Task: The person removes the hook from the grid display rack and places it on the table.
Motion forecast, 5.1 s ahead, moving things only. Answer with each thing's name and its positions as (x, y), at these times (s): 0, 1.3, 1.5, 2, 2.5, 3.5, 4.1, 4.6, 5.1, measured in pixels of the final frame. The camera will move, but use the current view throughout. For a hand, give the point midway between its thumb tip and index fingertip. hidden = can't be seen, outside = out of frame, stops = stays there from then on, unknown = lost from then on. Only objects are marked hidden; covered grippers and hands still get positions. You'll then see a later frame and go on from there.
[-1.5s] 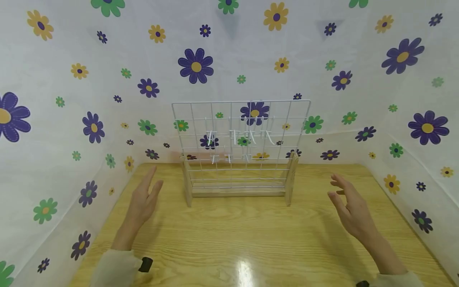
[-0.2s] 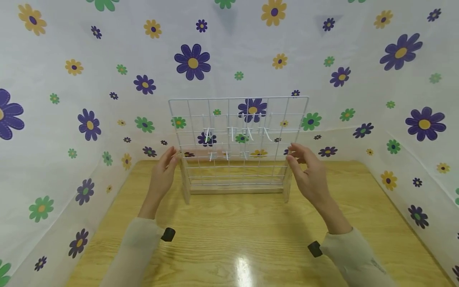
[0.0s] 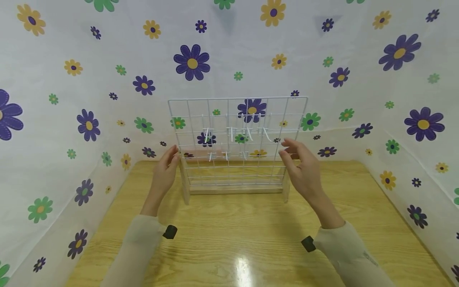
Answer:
white wire hook: (264, 131) (265, 130) (265, 129) (267, 127) (271, 124) (292, 133) (306, 143) (314, 153) (321, 161)
right hand: (282, 147) (269, 138) (270, 138) (276, 134) (283, 129) (307, 139) (321, 150) (330, 159) (337, 168)

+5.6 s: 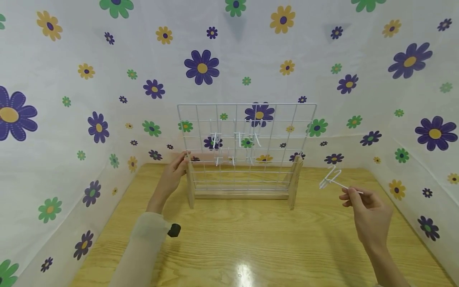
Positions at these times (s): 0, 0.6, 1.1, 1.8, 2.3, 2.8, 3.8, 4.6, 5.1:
white wire hook: (331, 181) (332, 193) (331, 204) (331, 214) (330, 221) (330, 224) (332, 227) stops
right hand: (346, 188) (344, 200) (341, 209) (341, 217) (339, 221) (337, 223) (344, 234) (343, 245) (340, 249)

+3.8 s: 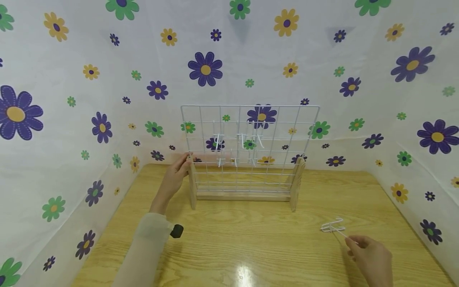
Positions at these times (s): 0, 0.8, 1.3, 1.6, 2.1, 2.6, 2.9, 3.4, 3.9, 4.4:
right hand: (346, 236) (345, 247) (342, 251) (341, 252) (341, 254) (341, 253) (341, 245) (334, 226) (312, 205) (296, 182)

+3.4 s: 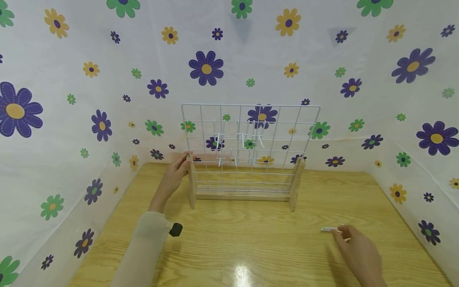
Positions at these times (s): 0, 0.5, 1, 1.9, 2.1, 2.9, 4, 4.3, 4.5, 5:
white wire hook: (260, 138) (260, 138) (260, 138) (260, 138) (260, 138) (259, 138) (260, 132) (262, 132) (265, 133) (281, 141)
right hand: (333, 226) (312, 205) (296, 182) (273, 154) (267, 151) (259, 146) (268, 140) (271, 139) (275, 141) (291, 150)

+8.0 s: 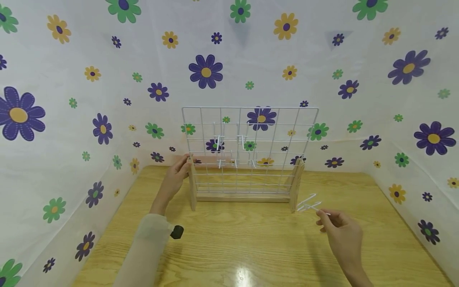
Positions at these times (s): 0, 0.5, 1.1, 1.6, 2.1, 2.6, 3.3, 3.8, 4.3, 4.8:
white wire hook: (309, 206) (303, 217) (301, 223) (300, 226) (301, 227) (301, 229) stops
right hand: (317, 211) (310, 219) (306, 225) (306, 227) (307, 233) (308, 240) (305, 247) (304, 250) stops

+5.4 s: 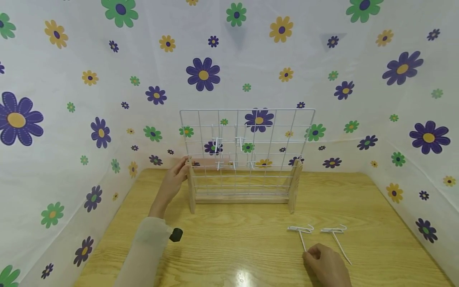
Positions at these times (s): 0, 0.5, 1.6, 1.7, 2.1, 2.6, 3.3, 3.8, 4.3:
right hand: (304, 251) (304, 237) (277, 183) (272, 179) (259, 166) (245, 156) (240, 149) (241, 147) (243, 143)

